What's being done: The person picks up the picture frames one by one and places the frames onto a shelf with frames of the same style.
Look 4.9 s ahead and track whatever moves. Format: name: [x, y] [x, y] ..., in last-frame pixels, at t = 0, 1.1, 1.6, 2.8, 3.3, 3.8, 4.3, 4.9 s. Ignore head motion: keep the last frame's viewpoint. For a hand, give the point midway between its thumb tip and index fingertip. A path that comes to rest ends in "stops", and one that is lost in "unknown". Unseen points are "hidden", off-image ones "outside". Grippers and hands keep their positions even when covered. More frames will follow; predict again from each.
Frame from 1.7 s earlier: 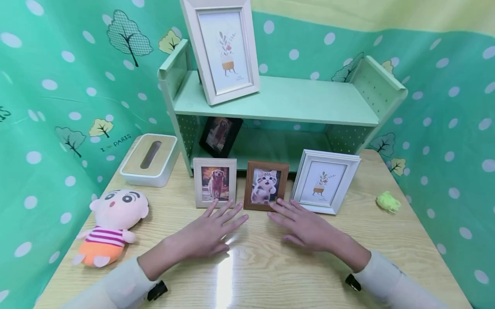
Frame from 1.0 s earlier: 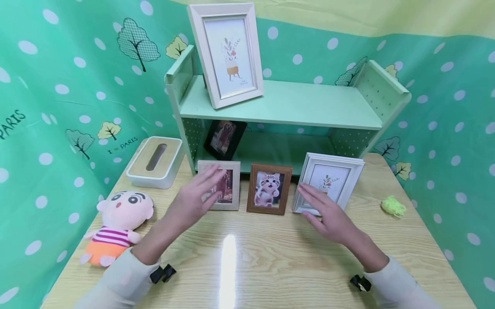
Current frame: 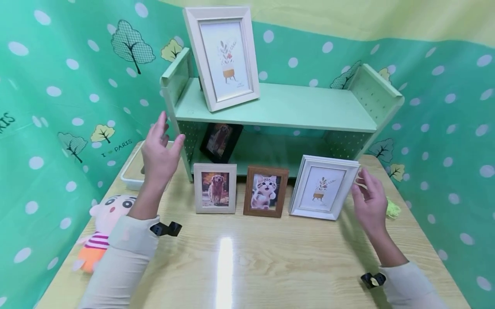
large white picture frame with plant print: [323, 188] [323, 188] [324, 188] [330, 183] [336, 172] [343, 162] [349, 149] [355, 134]
right hand: [358, 177] [351, 182] [350, 181] [360, 177] [370, 166] [378, 155] [386, 140] [397, 124]

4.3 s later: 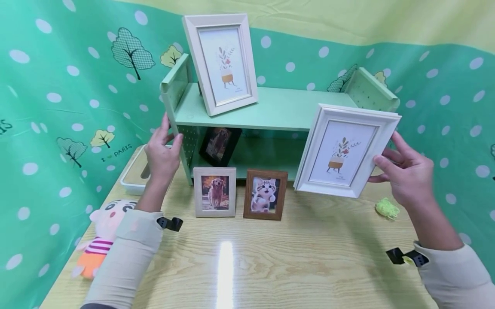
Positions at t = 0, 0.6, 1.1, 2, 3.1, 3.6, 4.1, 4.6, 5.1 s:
large white picture frame with plant print: [345, 151] [351, 136] [356, 121] [369, 94] [343, 76] [336, 75] [326, 72] [324, 71] [321, 70]
right hand: [382, 142] [392, 126] [400, 112] [417, 85] [384, 63] [371, 61] [359, 57] [357, 55] [354, 54]

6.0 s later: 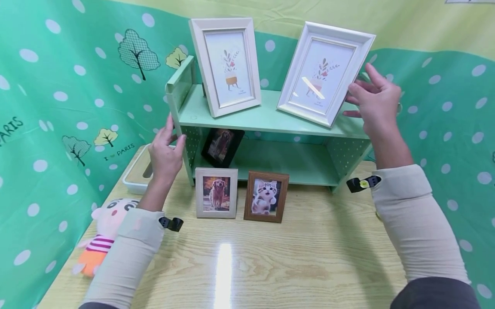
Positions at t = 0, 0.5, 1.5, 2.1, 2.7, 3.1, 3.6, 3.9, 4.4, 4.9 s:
right hand: [358, 68] [363, 81] [340, 133] [317, 160] [299, 178] [289, 187] [284, 193] [283, 197] stops

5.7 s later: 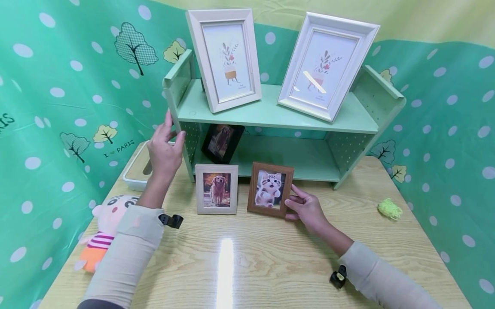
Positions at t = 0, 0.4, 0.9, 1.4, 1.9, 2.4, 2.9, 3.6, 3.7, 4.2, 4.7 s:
small brown picture frame with kitten photo: [270, 190] [272, 186] [273, 180] [275, 171] [274, 165] [271, 159] [271, 156] [271, 152] [271, 152] stops
right hand: [287, 193] [289, 191] [289, 185] [291, 177] [289, 171] [286, 166] [285, 163] [283, 159] [283, 158] [281, 156] [280, 154]

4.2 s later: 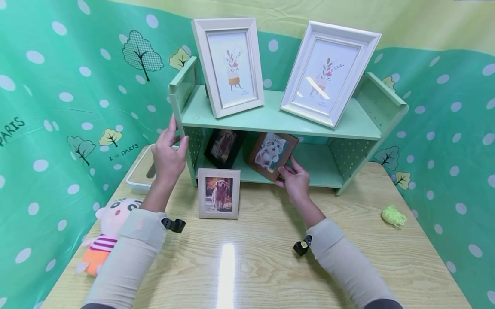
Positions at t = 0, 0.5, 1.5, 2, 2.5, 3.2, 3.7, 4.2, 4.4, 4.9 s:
right hand: [284, 160] [283, 159] [280, 157] [282, 156] [284, 161] [267, 175] [249, 184] [238, 189] [236, 189] [234, 190]

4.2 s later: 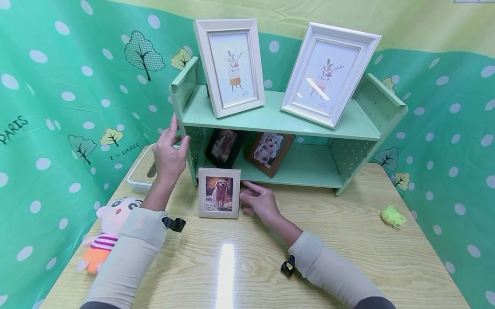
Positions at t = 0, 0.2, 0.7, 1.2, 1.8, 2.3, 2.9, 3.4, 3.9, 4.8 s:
small beige picture frame with dog photo: [219, 193] [219, 193] [219, 193] [219, 193] [220, 194] [224, 191] [232, 190] [242, 190] [253, 191] [276, 186]
right hand: [239, 189] [236, 188] [234, 190] [234, 191] [235, 191] [238, 188] [247, 189] [258, 190] [269, 192] [294, 188]

